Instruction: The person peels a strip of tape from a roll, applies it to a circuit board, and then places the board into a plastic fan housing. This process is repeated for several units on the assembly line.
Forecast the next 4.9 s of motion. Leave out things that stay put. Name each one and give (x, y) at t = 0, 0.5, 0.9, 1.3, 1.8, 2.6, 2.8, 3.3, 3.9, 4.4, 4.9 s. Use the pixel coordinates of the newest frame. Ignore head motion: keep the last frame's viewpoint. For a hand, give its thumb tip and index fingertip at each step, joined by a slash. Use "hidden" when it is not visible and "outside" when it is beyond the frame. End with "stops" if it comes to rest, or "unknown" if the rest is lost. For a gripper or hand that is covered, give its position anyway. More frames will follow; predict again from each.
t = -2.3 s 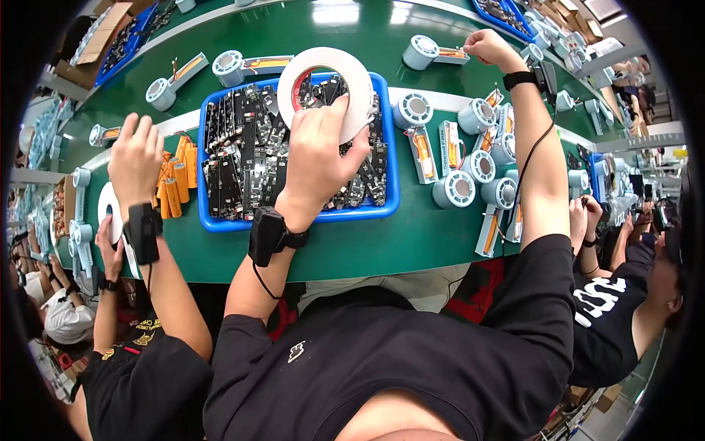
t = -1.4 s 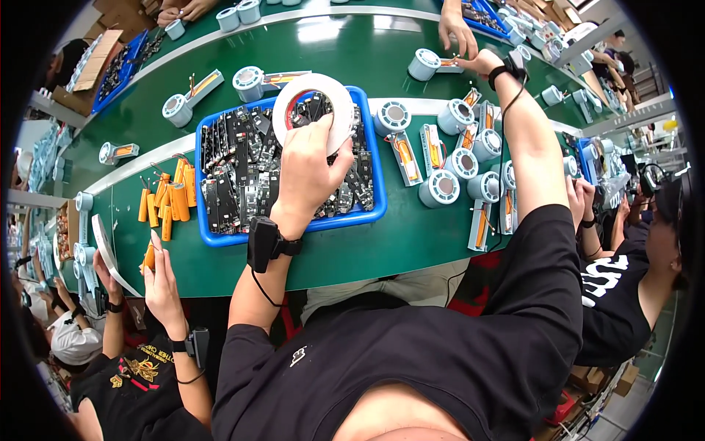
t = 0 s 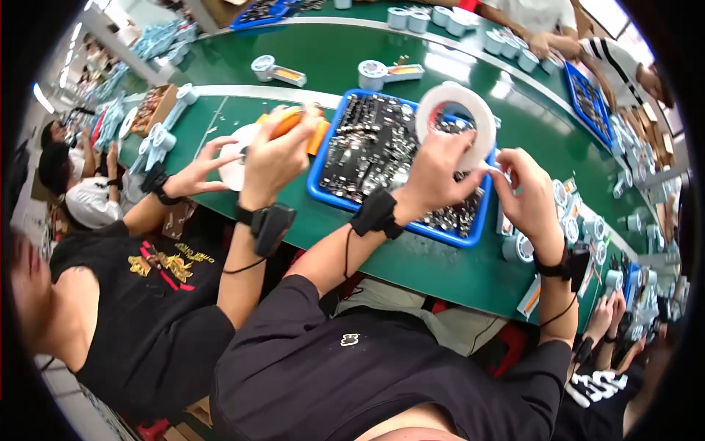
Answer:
white tape roll with red inner core: (455, 125) (462, 143) (460, 145) (465, 141) (455, 154) (485, 115) (474, 132) (449, 118) (441, 113) (437, 116) (436, 110)
left hand: (482, 173)/(473, 135) (482, 187)/(479, 158) (476, 183)/(472, 158) (478, 177)/(475, 152) (472, 181)/(471, 159) (507, 134)/(506, 116) (500, 165)/(500, 138) (474, 152)/(466, 120) (469, 152)/(461, 115) (459, 137)/(450, 112) (459, 140)/(446, 112)
right hand: (496, 173)/(501, 165) (515, 126)/(518, 129) (511, 125)/(515, 126) (517, 128)/(521, 130) (532, 143)/(543, 143) (527, 148)/(525, 137) (506, 161)/(503, 143) (482, 145)/(483, 137) (481, 145)/(486, 141) (467, 134)/(470, 129) (472, 143)/(479, 132)

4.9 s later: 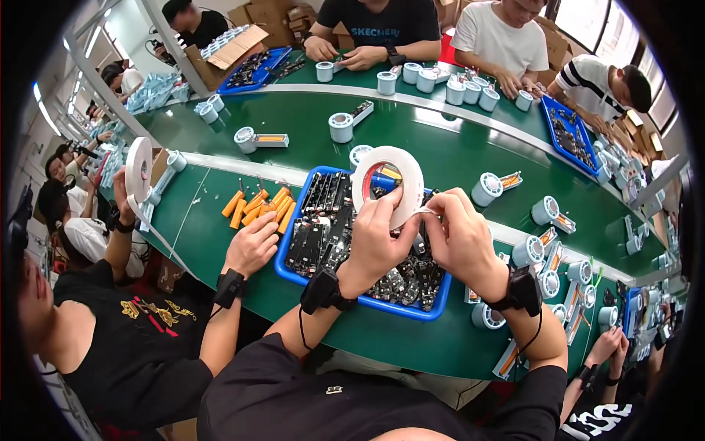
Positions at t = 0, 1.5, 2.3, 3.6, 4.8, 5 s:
white tape roll with red inner core: (388, 187) (397, 196) (394, 199) (419, 210) (503, 180) (508, 181)
left hand: (415, 215)/(400, 187) (416, 226)/(410, 201) (411, 228)/(404, 205) (436, 243)/(427, 198) (506, 201)/(510, 184) (510, 210)/(512, 191)
right hand: (426, 218)/(431, 207) (548, 191)/(548, 192) (557, 195)/(561, 193) (436, 244)/(436, 213) (561, 213)/(567, 217) (561, 206)/(566, 208)

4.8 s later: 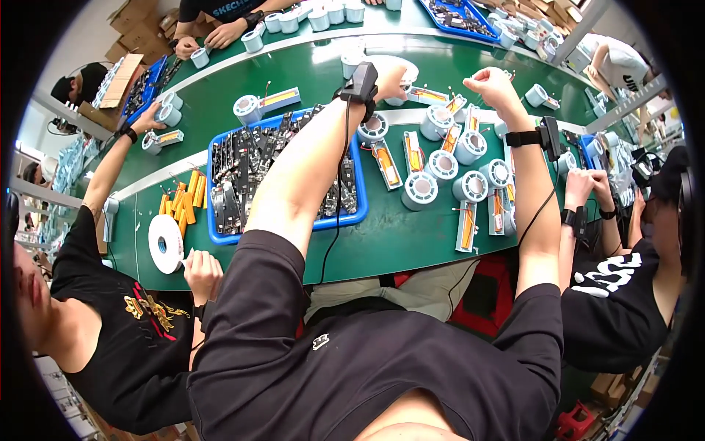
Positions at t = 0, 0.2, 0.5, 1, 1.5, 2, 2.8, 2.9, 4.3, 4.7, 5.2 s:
white tape roll with red inner core: (390, 73) (394, 71) (365, 73) (375, 80) (388, 77) (342, 62) (275, 129) (275, 131) (278, 139) (283, 137) (293, 143)
left hand: (401, 89)/(399, 73) (408, 95)/(404, 79) (384, 98)/(378, 76) (393, 102)/(382, 80) (410, 95)/(402, 76) (367, 79)/(342, 43) (323, 144)/(276, 103) (323, 145)/(276, 104) (319, 152)/(289, 146) (318, 150)/(290, 144) (321, 154)/(300, 147)
right hand: (462, 78)/(471, 81) (458, 72)/(466, 73) (432, 67)/(436, 68) (418, 87)/(424, 87) (445, 86)/(455, 69) (404, 46)/(399, 35) (324, 132)/(329, 121) (324, 135)/(328, 124) (422, 76)/(429, 77) (438, 82)/(455, 74) (408, 67)/(407, 61)

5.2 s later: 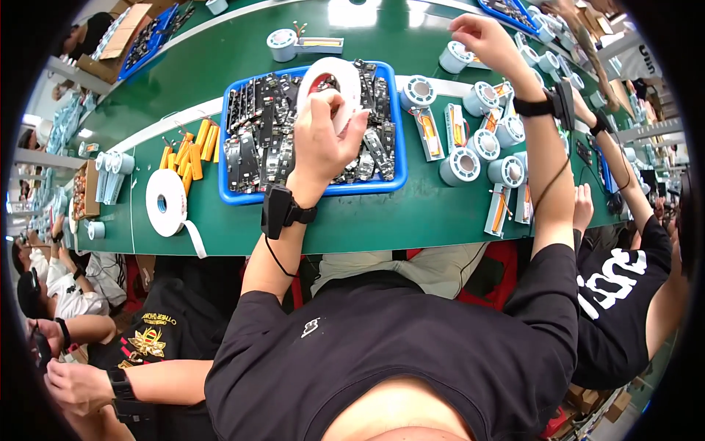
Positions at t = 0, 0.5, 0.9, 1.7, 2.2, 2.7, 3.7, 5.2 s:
white tape roll with red inner core: (329, 97) (317, 92) (343, 95) (314, 89) (307, 89) (309, 89) (309, 94) (303, 86)
left hand: (361, 113)/(338, 102) (365, 116)/(328, 90) (366, 110)/(332, 90) (359, 109)/(336, 96) (354, 105)/(328, 91) (354, 102)/(328, 90) (349, 102)/(327, 93) (317, 96)/(311, 88)
right hand: (456, 39)/(454, 33) (363, 104)/(350, 88) (374, 95)/(372, 79) (393, 40)/(394, 39) (402, 37)/(403, 34) (422, 45)/(428, 45) (431, 43)/(457, 48) (469, 46)/(469, 46)

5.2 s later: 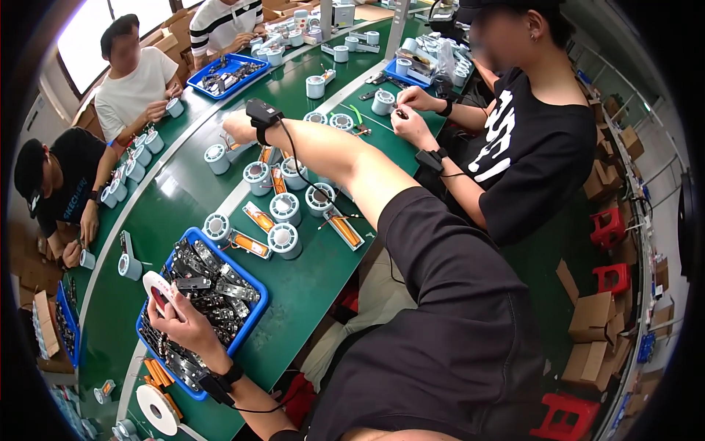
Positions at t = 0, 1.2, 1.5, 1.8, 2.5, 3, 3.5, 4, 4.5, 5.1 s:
white tape roll with red inner core: (163, 298) (296, 270) (311, 258) (298, 267) (273, 239) (280, 242) (272, 242) (253, 247) (256, 238) (241, 241)
left hand: (174, 297)/(169, 293) (334, 304)/(329, 285) (349, 298)/(342, 276) (338, 302)/(332, 290) (316, 278)/(302, 266) (310, 281)/(296, 267) (311, 280)/(298, 262) (293, 271)/(248, 226) (308, 267)/(257, 219) (287, 258)/(253, 231)
right hand: (229, 143)/(230, 143) (355, 282)/(351, 292) (368, 284)/(363, 296) (354, 285)/(356, 297) (335, 274)/(335, 286) (326, 281)/(326, 292) (328, 274)/(326, 287) (304, 243)/(278, 219) (292, 253)/(286, 231) (294, 247)/(296, 241)

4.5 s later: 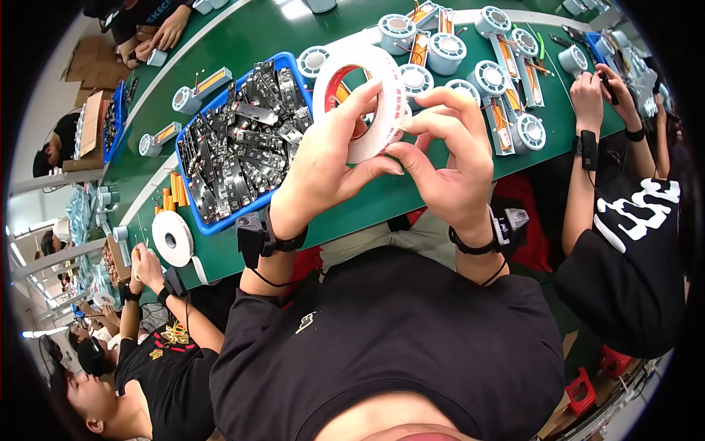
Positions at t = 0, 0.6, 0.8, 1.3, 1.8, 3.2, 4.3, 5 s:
white tape roll with red inner core: (359, 103) (339, 93) (315, 101) (273, 118) (260, 121) (276, 119) (248, 117) (263, 120)
left hand: (402, 174)/(373, 80) (383, 142)/(360, 90) (356, 141)/(336, 103) (311, 152)/(292, 123) (300, 145)/(280, 123) (316, 140)/(296, 123) (293, 150)/(269, 117) (291, 140)/(273, 114)
right hand: (395, 146)/(404, 119) (400, 139)/(409, 136) (376, 142)/(382, 126) (320, 158)/(328, 146) (309, 150)/(315, 145) (319, 13)/(327, 6) (288, 162)/(261, 134) (297, 146)/(295, 135)

